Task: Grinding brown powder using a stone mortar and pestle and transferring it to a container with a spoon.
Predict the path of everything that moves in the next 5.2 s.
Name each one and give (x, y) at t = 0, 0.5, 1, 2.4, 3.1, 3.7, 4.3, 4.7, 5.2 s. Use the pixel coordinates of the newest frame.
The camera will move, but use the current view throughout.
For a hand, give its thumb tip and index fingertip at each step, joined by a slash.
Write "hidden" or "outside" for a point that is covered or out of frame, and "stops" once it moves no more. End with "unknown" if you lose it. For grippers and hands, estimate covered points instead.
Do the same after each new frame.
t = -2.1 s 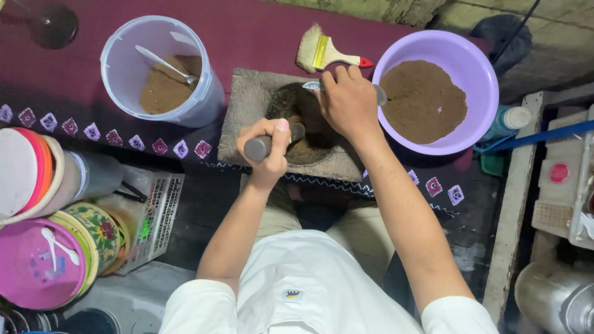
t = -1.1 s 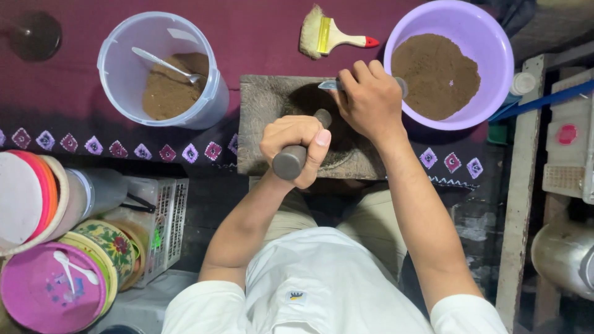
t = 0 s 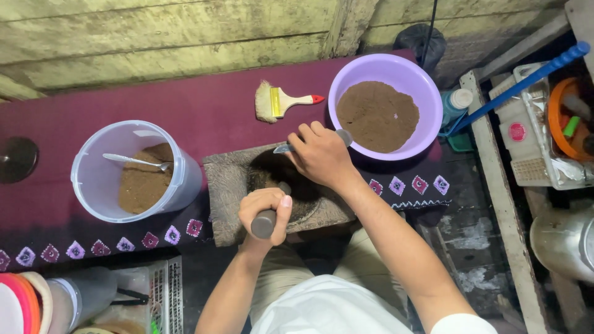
dark cylindrical pestle: (273, 207) (268, 210) (271, 212) (272, 188) (266, 195) (260, 207) (258, 216) (249, 216) (252, 228)
left hand: (288, 194)/(282, 222) (279, 197)/(276, 228) (286, 204)/(279, 232) (290, 173)/(282, 198) (283, 181)/(274, 211) (279, 190)/(271, 218) (277, 205)/(268, 238) (260, 203)/(253, 237) (261, 222)/(261, 255)

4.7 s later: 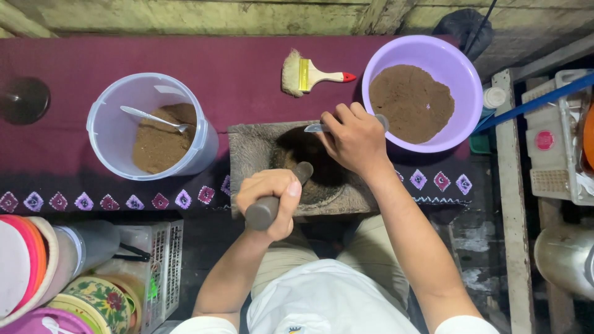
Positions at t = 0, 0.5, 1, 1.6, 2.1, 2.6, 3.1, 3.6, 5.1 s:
dark cylindrical pestle: (282, 191) (288, 204) (295, 186) (290, 142) (280, 132) (275, 131) (274, 127) (278, 126) (282, 134)
metal spoon: (346, 126) (348, 126) (348, 126) (342, 123) (349, 165) (316, 156) (329, 152) (312, 170) (325, 159)
left hand: (297, 178)/(284, 213) (301, 199)/(293, 234) (310, 172)/(300, 206) (310, 129)/(298, 138) (292, 122)/(281, 130) (287, 121)/(279, 127) (288, 118)/(279, 122) (292, 116)/(281, 120) (294, 116)/(288, 122)
right hand: (320, 125)/(328, 120) (320, 127)/(328, 122) (324, 125)/(329, 119) (322, 122)/(326, 110) (344, 158)/(335, 139) (313, 156)/(310, 148) (333, 143)/(345, 161) (317, 167)/(326, 173) (327, 154)/(331, 155)

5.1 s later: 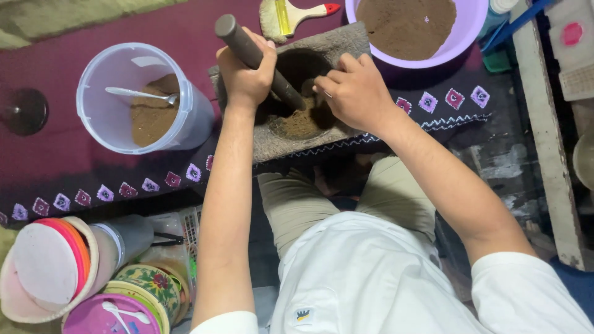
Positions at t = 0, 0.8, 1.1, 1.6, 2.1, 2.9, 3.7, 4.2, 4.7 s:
dark cylindrical pestle: (264, 67) (262, 70) (262, 71) (261, 72) (266, 69) (262, 56) (264, 49) stops
metal spoon: (317, 89) (321, 90) (324, 79) (329, 90) (326, 105) (324, 103) (331, 65) (434, 29) (425, 37)
left hand: (271, 42)/(267, 51) (267, 39)/(257, 66) (265, 39)/(258, 54) (262, 37)/(257, 48) (266, 30)/(258, 43) (268, 27)/(263, 46) (274, 26)/(268, 37) (275, 26)/(270, 44) (274, 23)/(268, 42)
right hand: (319, 84)/(323, 84) (312, 78)/(321, 83) (311, 76)/(315, 76) (315, 80)/(327, 88) (317, 96)/(327, 101) (314, 93)/(327, 98) (329, 58)/(332, 63) (458, 11)/(450, 14) (437, 71)/(443, 25)

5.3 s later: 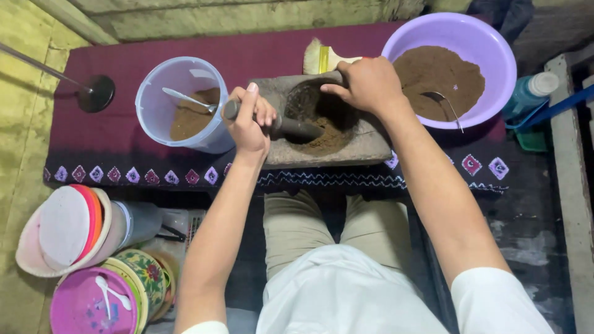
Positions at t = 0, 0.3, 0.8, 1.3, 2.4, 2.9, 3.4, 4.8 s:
dark cylindrical pestle: (274, 122) (280, 126) (290, 145) (290, 155) (309, 145) (301, 141) (293, 134) (312, 148)
rectangular stone mortar: (320, 119) (316, 134) stops
left hand: (254, 86)/(254, 114) (296, 101)/(286, 140) (309, 129)/(298, 168) (302, 154)/(289, 184) (330, 139)/(313, 163) (315, 137)/(301, 164) (310, 130)/(296, 156) (325, 147)/(316, 176)
right hand: (321, 88)/(353, 81) (326, 97)/(349, 86) (322, 100)/(349, 89) (321, 100)/(354, 93) (322, 99)/(355, 93) (325, 98)/(355, 93) (329, 100)/(359, 92) (335, 110)/(340, 94)

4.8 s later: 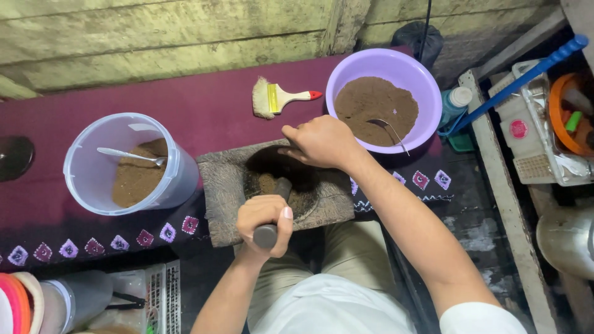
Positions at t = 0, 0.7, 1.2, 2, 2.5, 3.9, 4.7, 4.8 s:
dark cylindrical pestle: (275, 209) (269, 227) (255, 234) (266, 217) (279, 205) (254, 209) (261, 214) (265, 212)
left hand: (288, 207)/(283, 236) (276, 234)/(272, 268) (266, 245)/(260, 277) (268, 224)/(259, 251) (287, 210)/(274, 236) (248, 219)/(245, 248) (266, 220)/(261, 253) (273, 220)/(269, 251)

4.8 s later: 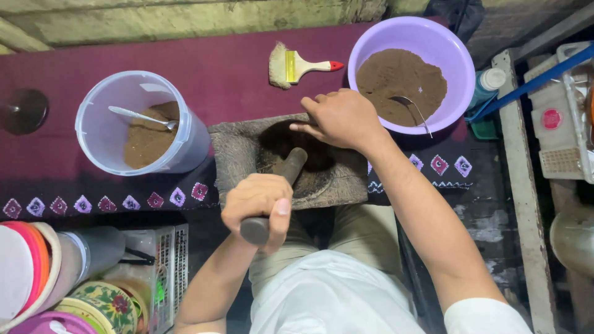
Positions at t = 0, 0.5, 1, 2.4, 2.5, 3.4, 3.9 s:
dark cylindrical pestle: (278, 188) (279, 190) (280, 184) (281, 104) (285, 98) (322, 178) (299, 177)
rectangular stone mortar: (291, 163) (291, 163) (291, 163) (290, 135) (290, 135) (293, 148) (293, 148)
left hand: (287, 197)/(280, 228) (295, 200)/(286, 230) (297, 194)/(285, 225) (278, 74)/(274, 58) (275, 76)/(287, 65) (283, 101)/(251, 105) (284, 113)/(250, 107)
right hand: (298, 131)/(314, 113) (296, 133)/(315, 113) (296, 127)/(314, 112) (306, 57)/(291, 55) (320, 45)/(298, 19) (335, 192)/(339, 215) (295, 187)/(318, 206)

